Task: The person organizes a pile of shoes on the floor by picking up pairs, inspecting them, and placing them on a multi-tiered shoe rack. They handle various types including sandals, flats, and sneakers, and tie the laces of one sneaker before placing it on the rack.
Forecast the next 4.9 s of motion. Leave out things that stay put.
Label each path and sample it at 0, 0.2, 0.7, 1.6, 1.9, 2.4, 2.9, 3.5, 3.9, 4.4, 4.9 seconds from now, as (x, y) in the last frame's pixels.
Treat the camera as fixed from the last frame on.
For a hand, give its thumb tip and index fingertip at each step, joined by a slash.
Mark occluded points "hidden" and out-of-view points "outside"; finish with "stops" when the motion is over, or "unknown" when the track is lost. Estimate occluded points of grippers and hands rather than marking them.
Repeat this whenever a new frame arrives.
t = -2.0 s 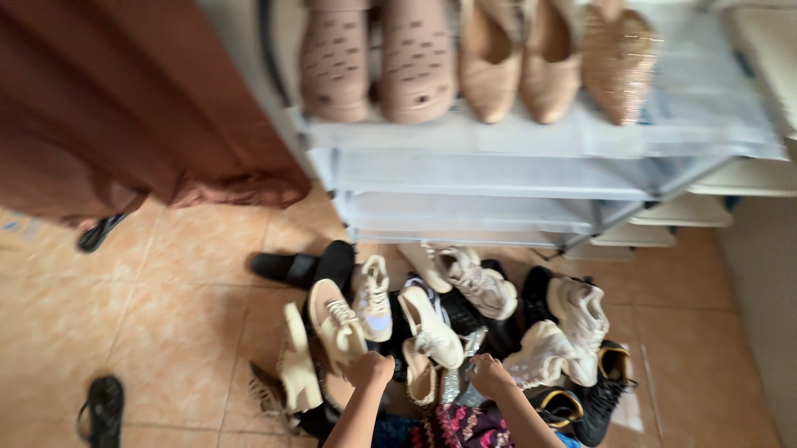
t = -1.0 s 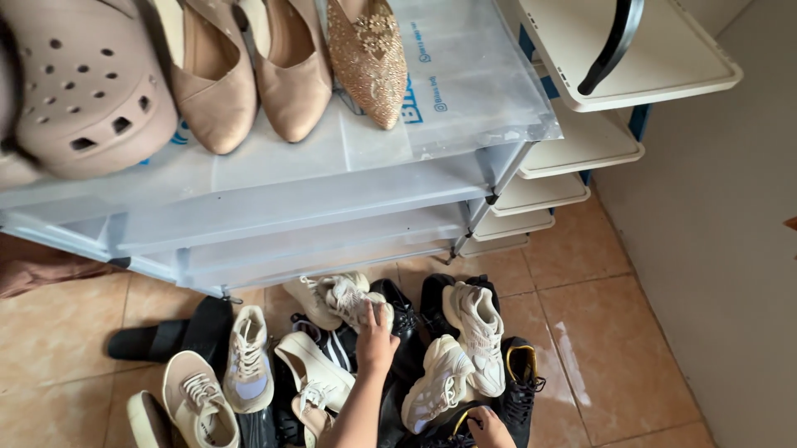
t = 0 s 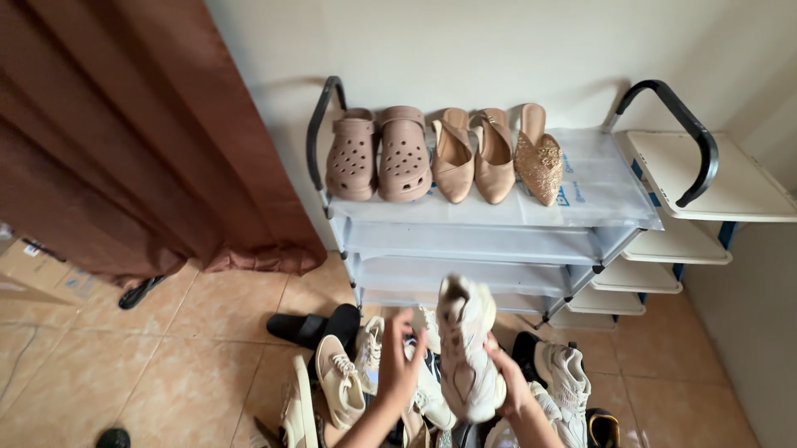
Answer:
white chunky mesh sneaker: (470, 348) (473, 314) (462, 317) (449, 267) (480, 322) (461, 360) (463, 381) (364, 409) (333, 400) stops
cream and lavender sneaker: (504, 434) (504, 434) (504, 434) (504, 434) (504, 434) (504, 434) (504, 434) (504, 434) (504, 434) (504, 434) (529, 417)
left hand: (428, 332)/(412, 313) (443, 317)/(437, 294) (412, 293)/(444, 289) (408, 267)/(440, 256) (437, 325)/(446, 309) (455, 380)/(441, 356) (445, 387)/(440, 387) (338, 379)/(337, 396) (341, 396)/(317, 388) (449, 399)/(433, 381) (515, 444)/(499, 443)
right hand: (488, 347)/(475, 328) (486, 326)/(494, 290) (512, 314)/(522, 271) (479, 324)/(500, 278) (468, 361)/(486, 325) (454, 414)/(470, 356) (459, 443)/(473, 376) (355, 419)/(369, 392) (369, 433)/(373, 398) (498, 433)/(505, 407) (521, 434)/(526, 433)

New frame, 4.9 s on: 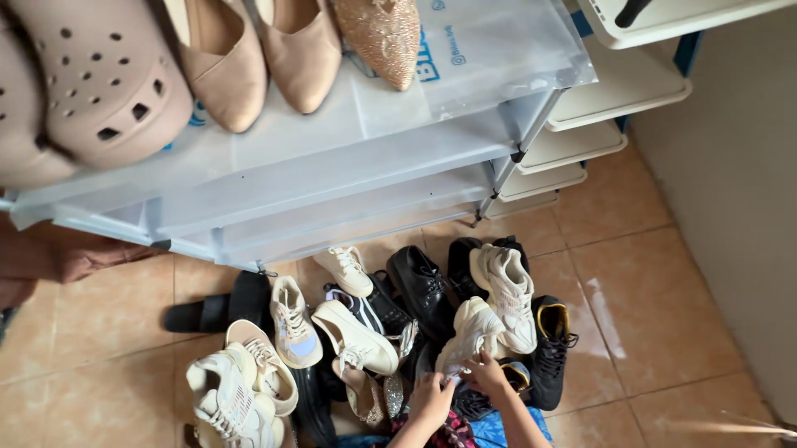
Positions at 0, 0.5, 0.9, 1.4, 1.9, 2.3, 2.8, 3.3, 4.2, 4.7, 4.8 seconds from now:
cream and lavender sneaker: (470, 337) (458, 327) (400, 305) (307, 323) (304, 324) (275, 361) (286, 352) (376, 287) (240, 411) outside outside
left hand: (456, 376)/(442, 374) (416, 340)/(407, 338) (400, 314)/(400, 295) (281, 333)/(351, 313) (282, 326)/(304, 276) (279, 385)/(262, 310) (263, 425)/(201, 351) (256, 405)/(242, 306) outside/(274, 361) outside/(185, 422) outside/(185, 407)
right hand: (463, 357)/(470, 350) (466, 316)/(462, 316) (410, 292)/(404, 278) (353, 338)/(353, 262) (299, 382)/(371, 269) (303, 436)/(352, 279) (351, 389)/(359, 264) (427, 287)/(395, 266) outside/(277, 413) outside outside

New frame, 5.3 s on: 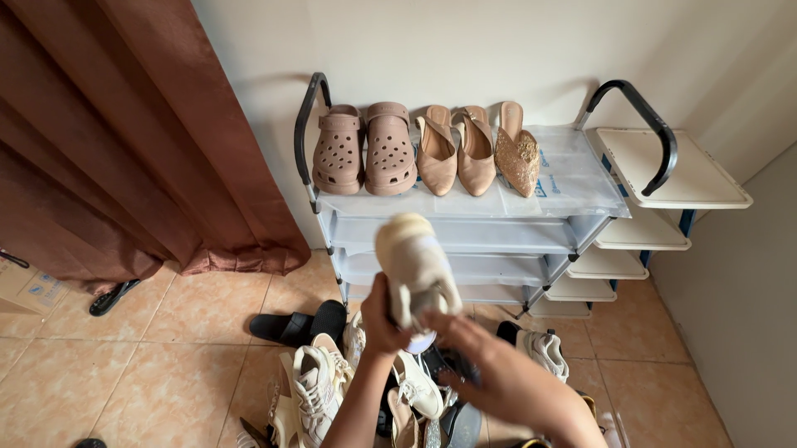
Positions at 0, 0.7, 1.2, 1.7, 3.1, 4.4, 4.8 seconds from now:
cream and lavender sneaker: (416, 276) (443, 411) (456, 371) (450, 381) stops
white chunky mesh sneaker: (543, 356) (543, 356) (543, 356) (556, 362) (524, 377) (549, 367) (549, 367)
left hand: (422, 314)/(399, 277) (448, 379)/(435, 387) (475, 369)/(473, 379) (540, 370)/(530, 358) (535, 392)/(527, 376) (389, 414)/(376, 413) (393, 426)/(387, 400)
right hand: (451, 382)/(442, 327) (456, 400)/(452, 404) (471, 396)/(482, 376) (552, 408)/(575, 401) (512, 422)/(533, 421) (409, 424)/(421, 420) (393, 423)/(408, 418)

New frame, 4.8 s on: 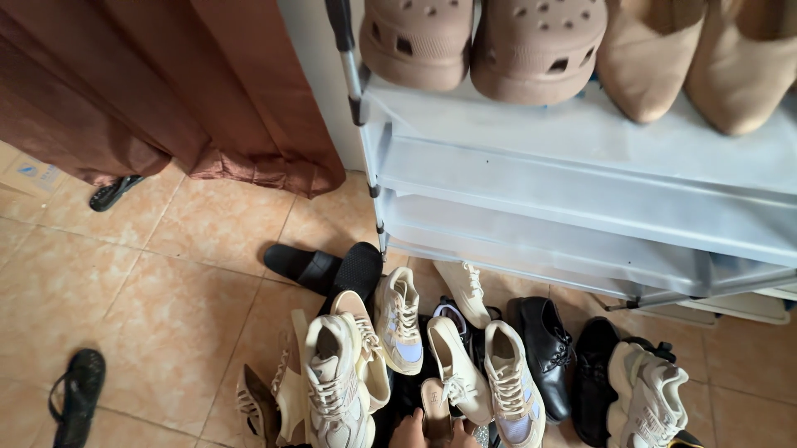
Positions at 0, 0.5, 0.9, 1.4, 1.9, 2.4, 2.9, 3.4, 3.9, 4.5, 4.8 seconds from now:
gold glitter pointed mule: (436, 411) (471, 381) (587, 286) (678, 311) (772, 312) outside outside outside outside outside outside
left hand: (432, 439)/(426, 400) (451, 375)/(448, 360) (508, 270)/(457, 244) (764, 318)/(552, 244) outside unknown
right hand: (430, 426)/(447, 419) (473, 376)/(479, 378) (600, 304)/(561, 308) (656, 333)/(627, 333) (746, 429)/(692, 385) outside/(760, 430) outside outside outside outside outside/(714, 417)

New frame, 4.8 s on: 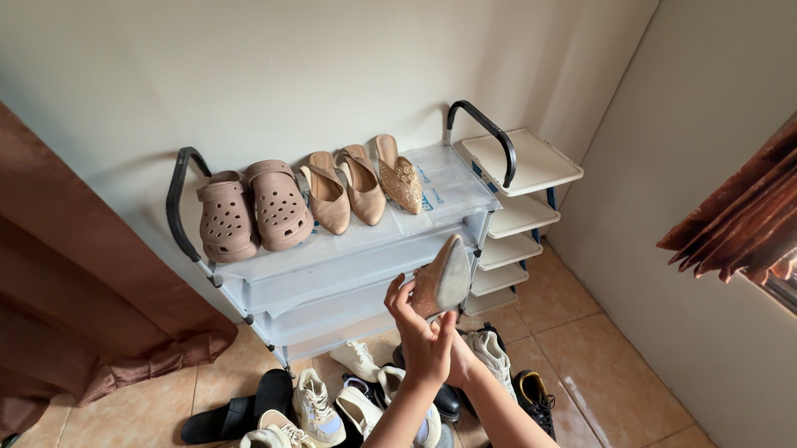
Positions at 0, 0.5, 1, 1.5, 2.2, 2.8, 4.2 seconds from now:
gold glitter pointed mule: (442, 280) (437, 296) (419, 296) (408, 284) (452, 195) (424, 168) (417, 166)
left hand: (454, 311)/(408, 279) (415, 309)/(404, 283) (384, 285)/(390, 268) (392, 291)/(383, 284) (454, 237)/(429, 218) (420, 216)/(395, 196) (424, 251)/(404, 221)
right hand: (440, 310)/(413, 317) (437, 321)/(423, 342) (459, 306)/(458, 292) (455, 285)/(462, 278) (472, 214)/(477, 201) (439, 170)/(448, 173) (436, 278)/(450, 250)

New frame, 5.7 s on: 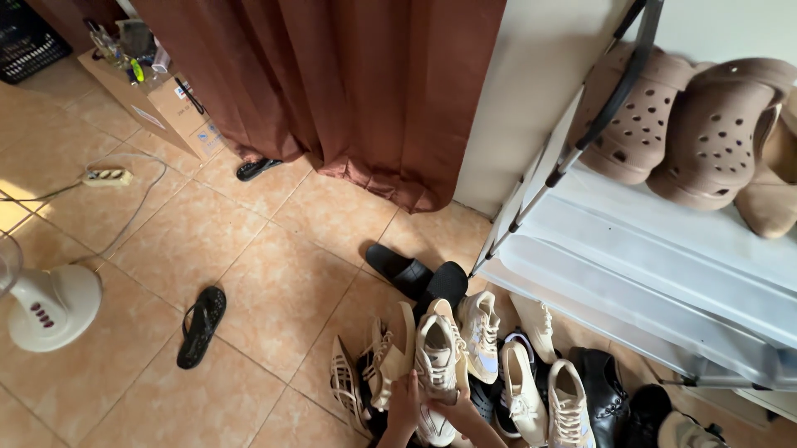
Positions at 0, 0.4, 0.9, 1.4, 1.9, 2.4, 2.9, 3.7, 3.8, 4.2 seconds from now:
white chunky mesh sneaker: (437, 373) (450, 355) (522, 401) (534, 395) (590, 422) (585, 433) (580, 441) stops
cream and lavender sneaker: (479, 336) (479, 336) (479, 336) (479, 336) (479, 336) (491, 326) (621, 358) outside outside outside
left hand: (414, 368)/(415, 368) (447, 362)/(430, 336) (456, 358)/(435, 349) (414, 361)/(402, 339) (455, 378)/(441, 345) (488, 357)/(489, 340) (585, 416)/(590, 383) outside outside outside
right hand: (423, 399)/(460, 386) (445, 388)/(484, 382) (522, 411)/(559, 412) (545, 410)/(557, 407) (599, 431)/(605, 435) (610, 440)/(583, 442) (638, 408)/(600, 404) outside outside outside

